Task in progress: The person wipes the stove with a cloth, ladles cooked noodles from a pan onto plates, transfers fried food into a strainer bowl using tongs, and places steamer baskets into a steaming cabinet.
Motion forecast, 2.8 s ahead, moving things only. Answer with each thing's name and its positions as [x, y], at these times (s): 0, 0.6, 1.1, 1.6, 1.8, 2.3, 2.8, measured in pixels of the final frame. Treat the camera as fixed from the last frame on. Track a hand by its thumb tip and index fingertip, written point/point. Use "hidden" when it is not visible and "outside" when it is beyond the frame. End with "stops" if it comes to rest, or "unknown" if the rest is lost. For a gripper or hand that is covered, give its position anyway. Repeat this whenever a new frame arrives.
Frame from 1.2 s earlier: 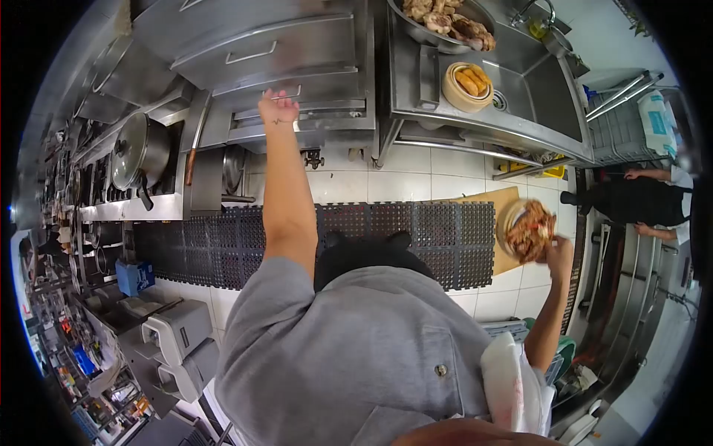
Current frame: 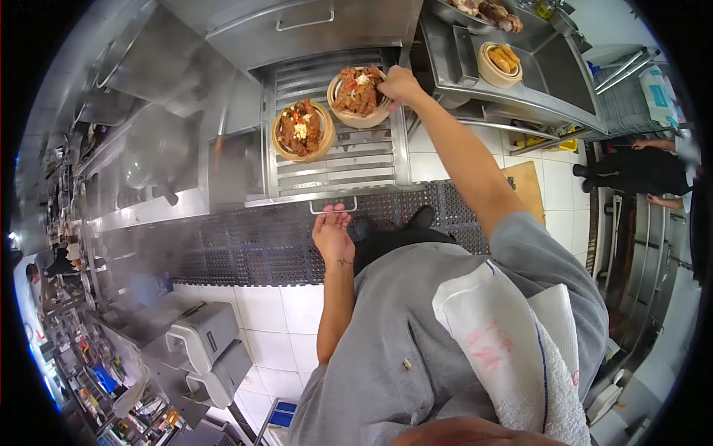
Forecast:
stainless steel steamer drawer: [331, 151] [333, 141] [333, 141] [333, 141] [333, 141] [326, 124] [331, 86]
bamboo steamer basket of meat: [359, 96] [288, 77] [288, 77] [288, 77] [288, 77] [288, 77] hidden
bamboo steamer basket of yellow rolls: [500, 64] [500, 64] [500, 72] [445, 93] [372, 85] [346, 66] hidden
left hand: [330, 208]/[331, 206] [330, 209]/[329, 204] [325, 210]/[326, 207] [329, 211]/[332, 208] [329, 211]/[332, 208] [320, 174]/[326, 173] [320, 89]/[328, 89]
right hand: [379, 87]/[389, 91] [437, 79]/[431, 79] [512, 76]/[512, 82] [470, 93]/[480, 105] [395, 82]/[404, 93] [425, 90]/[425, 95] [467, 162]/[469, 165]

